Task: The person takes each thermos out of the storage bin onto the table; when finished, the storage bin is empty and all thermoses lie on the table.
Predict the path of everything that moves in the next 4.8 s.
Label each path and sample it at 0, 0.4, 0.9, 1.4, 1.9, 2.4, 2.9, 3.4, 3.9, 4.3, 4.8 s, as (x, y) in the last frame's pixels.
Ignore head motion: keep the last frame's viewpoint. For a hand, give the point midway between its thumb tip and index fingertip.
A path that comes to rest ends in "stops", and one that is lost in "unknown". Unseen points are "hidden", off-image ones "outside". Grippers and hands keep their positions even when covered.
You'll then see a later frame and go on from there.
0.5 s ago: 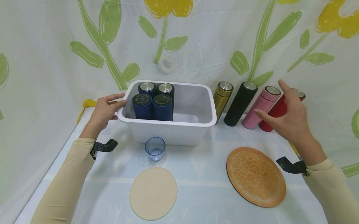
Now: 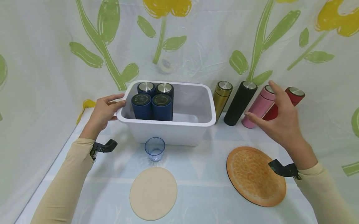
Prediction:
right hand: (258, 99) (249, 102) (241, 103) (226, 105) (214, 107) (201, 108) (189, 110) (175, 110) (167, 109) (162, 107) (158, 103)

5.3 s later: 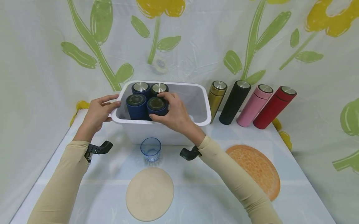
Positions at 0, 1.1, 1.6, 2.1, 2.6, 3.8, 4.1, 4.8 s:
navy thermos with dark lid: (158, 110) (163, 108) (165, 105) (169, 100) (177, 96) (224, 83) (238, 87) (242, 100)
right hand: (152, 106) (157, 103) (161, 96) (167, 88) (177, 81) (237, 73) (253, 77) (252, 91)

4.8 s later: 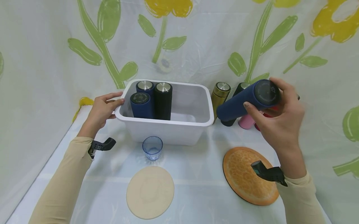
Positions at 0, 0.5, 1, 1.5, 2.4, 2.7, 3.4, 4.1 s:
navy thermos with dark lid: (247, 101) (231, 111) (224, 120) (220, 123) stops
right hand: (257, 93) (236, 101) (228, 106) (223, 107) (225, 103) (225, 100) (223, 97) (212, 96)

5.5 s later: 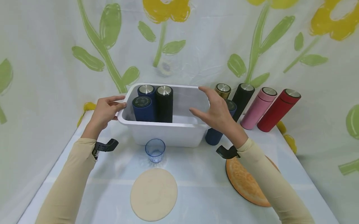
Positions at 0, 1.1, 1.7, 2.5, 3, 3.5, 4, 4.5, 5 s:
right hand: (194, 98) (180, 97) (173, 96) (165, 93) (162, 92) (158, 93) (158, 99) (160, 102) (165, 100)

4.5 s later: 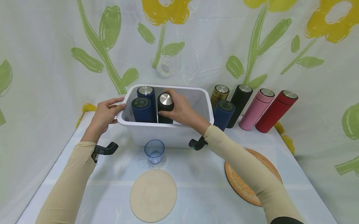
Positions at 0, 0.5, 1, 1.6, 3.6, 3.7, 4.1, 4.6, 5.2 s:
black thermos with silver lid: (165, 108) (169, 107) (176, 105) (187, 106) hidden hidden hidden (268, 151) (264, 139)
right hand: (160, 103) (164, 101) (173, 99) (189, 104) unknown

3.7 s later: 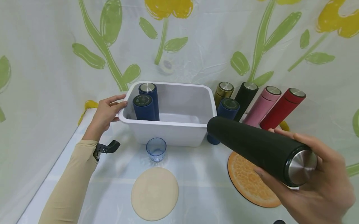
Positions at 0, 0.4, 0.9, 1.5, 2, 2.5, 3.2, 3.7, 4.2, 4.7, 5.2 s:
black thermos with silver lid: hidden hidden (275, 153) (270, 140) (260, 130) (251, 126) (247, 124) stops

